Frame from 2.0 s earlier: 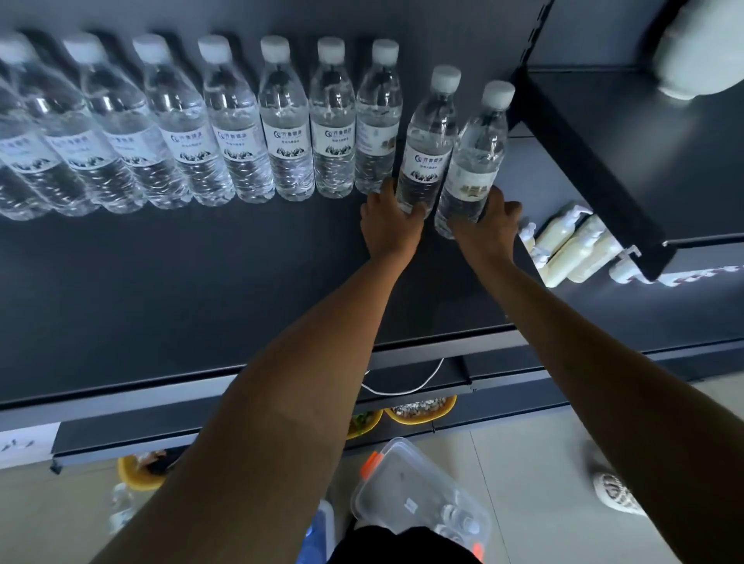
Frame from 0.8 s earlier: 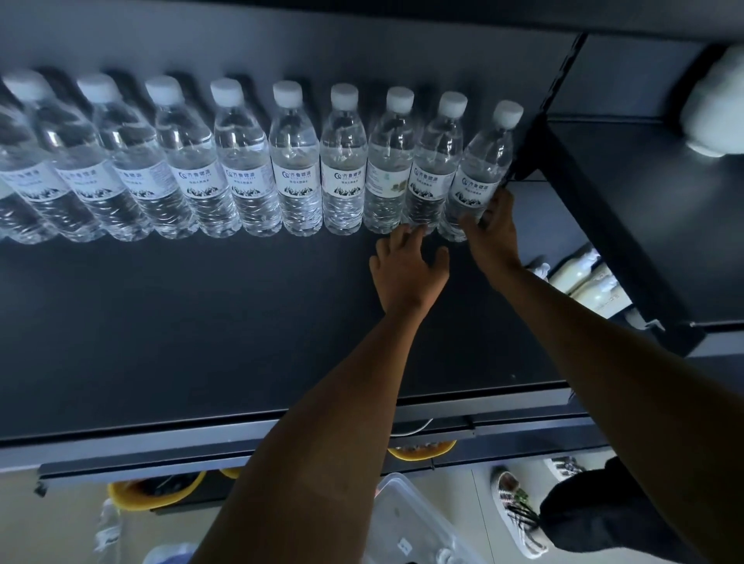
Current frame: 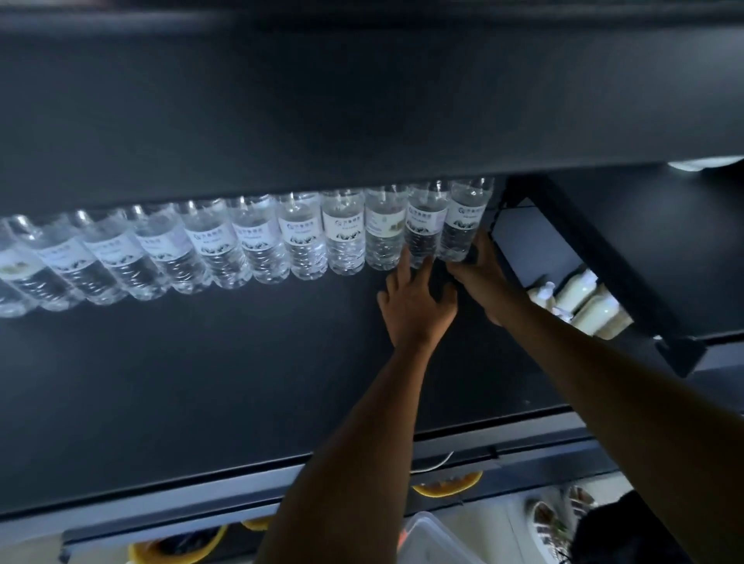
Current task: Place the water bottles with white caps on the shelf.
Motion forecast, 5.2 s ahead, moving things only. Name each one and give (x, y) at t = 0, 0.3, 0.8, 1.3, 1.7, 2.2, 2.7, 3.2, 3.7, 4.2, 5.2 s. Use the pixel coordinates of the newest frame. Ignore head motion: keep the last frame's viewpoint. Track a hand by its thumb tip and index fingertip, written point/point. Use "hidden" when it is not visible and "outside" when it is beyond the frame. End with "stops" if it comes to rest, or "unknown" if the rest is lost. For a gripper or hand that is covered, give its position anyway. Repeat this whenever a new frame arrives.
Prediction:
white-capped water bottle: hidden hidden hidden hidden hidden outside outside outside outside outside (10, 401)
white-capped water bottle: hidden hidden hidden hidden hidden outside outside outside outside outside (89, 396)
left hand: (449, 287)/(430, 256) (450, 285)/(432, 256) (451, 289)/(425, 251) (486, 487)/(473, 454) outside outside outside outside outside unknown
right hand: (447, 265)/(458, 223) (448, 271)/(459, 221) (447, 278)/(465, 235) (535, 489)/(529, 454) outside outside outside outside outside unknown

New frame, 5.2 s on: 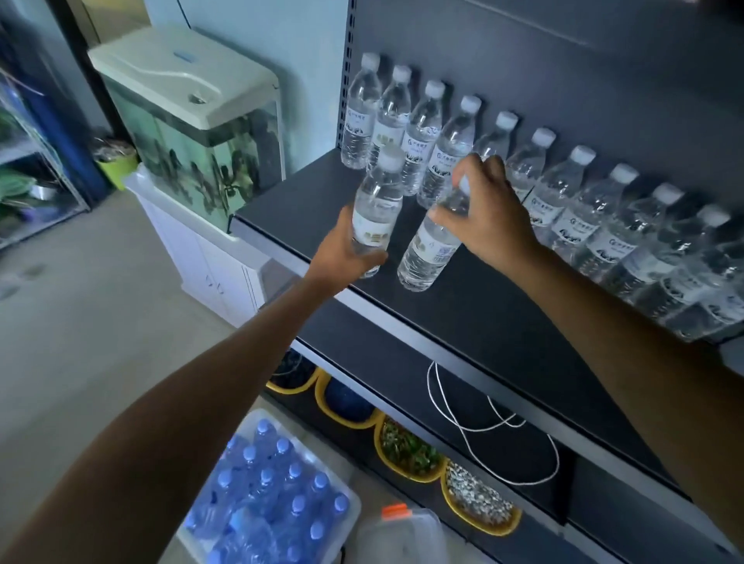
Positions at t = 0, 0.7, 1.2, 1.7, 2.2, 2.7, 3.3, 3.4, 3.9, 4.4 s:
white-capped water bottle: (377, 212) (365, 186) (350, 162) (337, 131) (339, 133) (351, 125) stops
white-capped water bottle: (436, 237) (438, 219) (417, 196) (406, 178) (386, 144) (382, 139) stops
left hand: (387, 256)/(367, 217) (378, 240)/(342, 215) (350, 210)/(328, 193) (342, 177)/(319, 167) (334, 176)/(319, 159) (341, 176)/(330, 168) (345, 180)/(333, 167) (343, 179)/(334, 168) (367, 239)/(360, 214) (431, 487)/(404, 447)
right hand: (433, 213)/(455, 182) (406, 262)/(435, 241) (384, 240)/(413, 211) (368, 221)/(414, 199) (367, 194)/(390, 181) (365, 187)/(376, 198) (364, 196)/(361, 193) (362, 200)/(361, 196) (375, 250)/(375, 231) (450, 498)/(450, 464)

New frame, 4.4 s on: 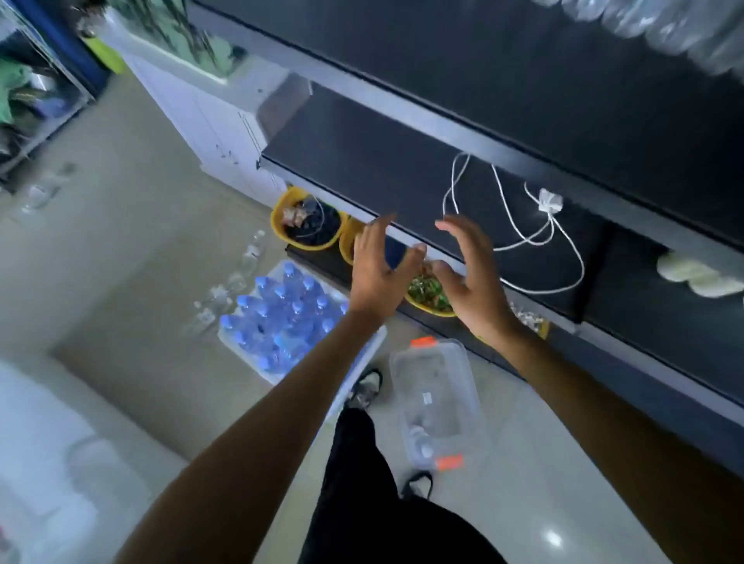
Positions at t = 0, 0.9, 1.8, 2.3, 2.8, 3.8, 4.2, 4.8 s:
white-capped water bottle: (421, 442) (421, 442) (427, 412) (420, 419) (449, 386) (479, 277) hidden outside
left hand: (421, 245)/(396, 220) (434, 454)/(429, 426) (428, 424)/(427, 419) (425, 418)/(421, 414) (450, 371)/(438, 356) (383, 235)/(386, 218) (138, 55)/(208, 100) outside
right hand: (444, 260)/(443, 228) (442, 433)/(442, 419) (421, 429)/(424, 419) (418, 425)/(420, 418) (446, 383)/(455, 366) (567, 230)/(672, 195) outside outside

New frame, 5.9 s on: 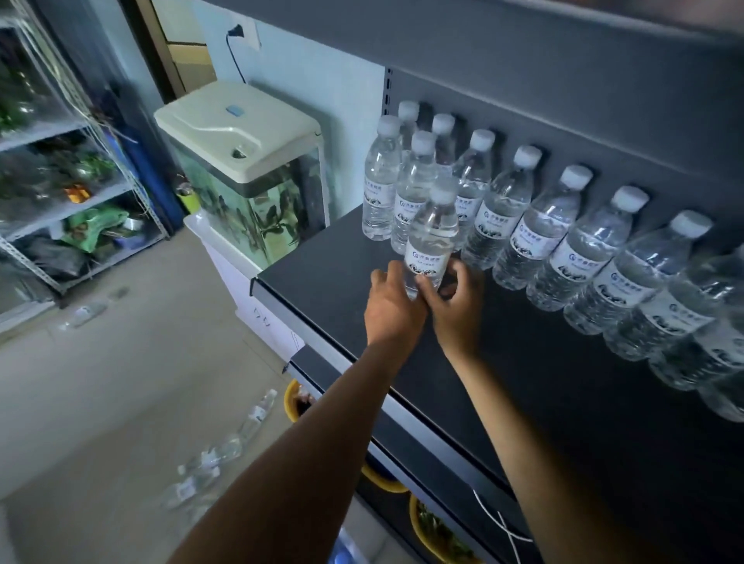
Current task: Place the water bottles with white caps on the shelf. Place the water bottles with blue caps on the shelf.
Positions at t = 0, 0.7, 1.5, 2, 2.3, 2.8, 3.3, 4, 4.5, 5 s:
white-capped water bottle: (430, 238) (447, 213) stops
blue-capped water bottle: hidden hidden hidden outside outside (195, 563) outside outside (331, 431) (417, 314)
blue-capped water bottle: hidden hidden hidden (214, 546) (214, 546) (224, 539) (184, 552) outside (420, 443) (475, 328)
left hand: (421, 281)/(408, 279) (414, 287)/(421, 255) (221, 419)/(202, 400) outside outside/(189, 551) (203, 547)/(198, 541) (169, 550)/(164, 545) (128, 481)/(99, 486) (374, 306)/(321, 317) (439, 247)/(433, 238)
right hand: (419, 273)/(438, 263) (434, 268)/(453, 255) (307, 393)/(315, 356) (240, 555)/(243, 525) (232, 547)/(233, 518) (228, 524)/(231, 514) (195, 541)/(205, 530) (165, 521)/(211, 506) (423, 324)/(479, 335) (487, 257)/(510, 262)

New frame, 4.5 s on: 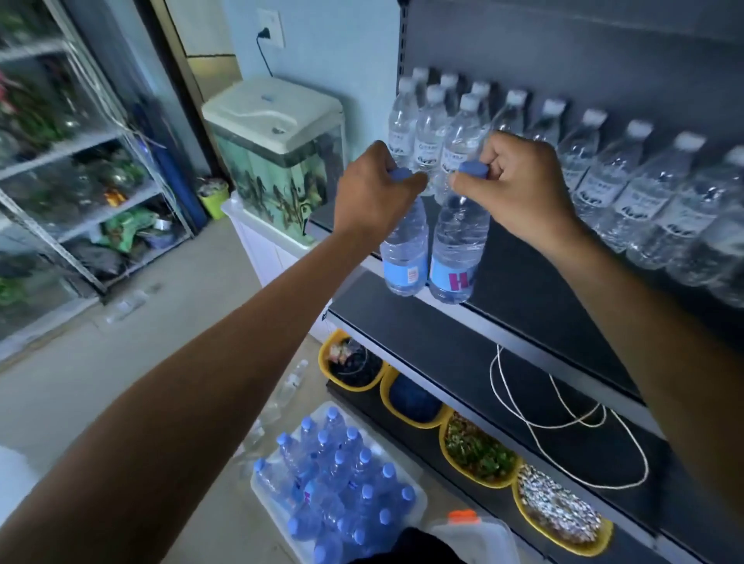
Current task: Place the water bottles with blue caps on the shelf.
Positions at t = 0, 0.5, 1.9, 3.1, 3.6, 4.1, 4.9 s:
blue-capped water bottle: (405, 238) (442, 206) (477, 179) (485, 171) (484, 173) (482, 174) (489, 169)
blue-capped water bottle: (459, 238) (487, 202) (524, 173) (526, 170) (526, 170) (523, 170) (536, 151)
left hand: (421, 175)/(390, 179) (456, 158)/(450, 154) (466, 213)/(455, 214) (480, 234)/(467, 209) (486, 205)/(462, 205) (478, 212)/(458, 214) (306, 333)/(295, 335)
right hand: (454, 173)/(490, 181) (490, 160)/(507, 164) (495, 225)/(518, 207) (499, 221)/(516, 219) (503, 224)/(519, 216) (501, 223)/(512, 219) (368, 289)/(378, 271)

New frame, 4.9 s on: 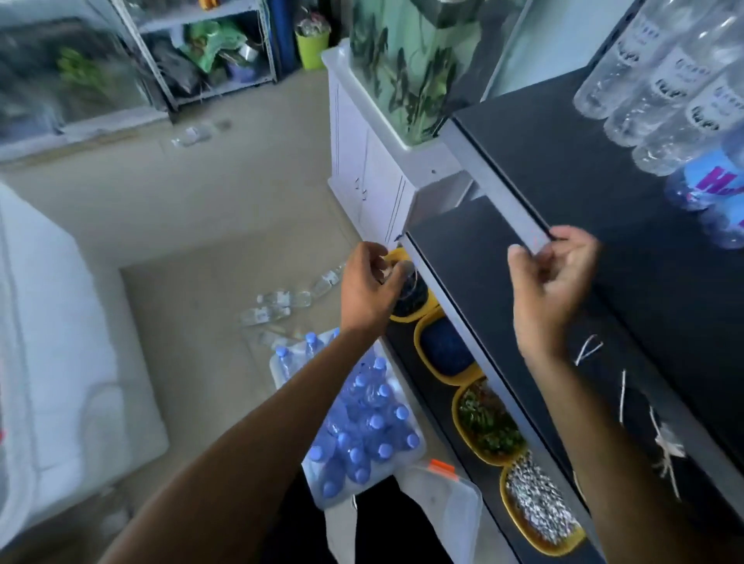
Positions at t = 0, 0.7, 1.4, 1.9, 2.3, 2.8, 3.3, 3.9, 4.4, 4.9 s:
blue-capped water bottle: hidden (317, 347) (320, 350) (319, 344) (388, 274) outside outside outside outside outside
blue-capped water bottle: hidden hidden (342, 357) (341, 355) (426, 315) outside outside outside outside outside
left hand: (403, 263)/(388, 259) (330, 363)/(316, 343) (323, 346)/(317, 342) (326, 332)/(322, 324) (422, 242)/(409, 225) outside outside outside outside/(734, 252) outside
right hand: (518, 249)/(550, 233) (344, 374)/(350, 350) (341, 358)/(342, 348) (343, 346)/(355, 340) (439, 280)/(472, 286) outside outside outside outside outside

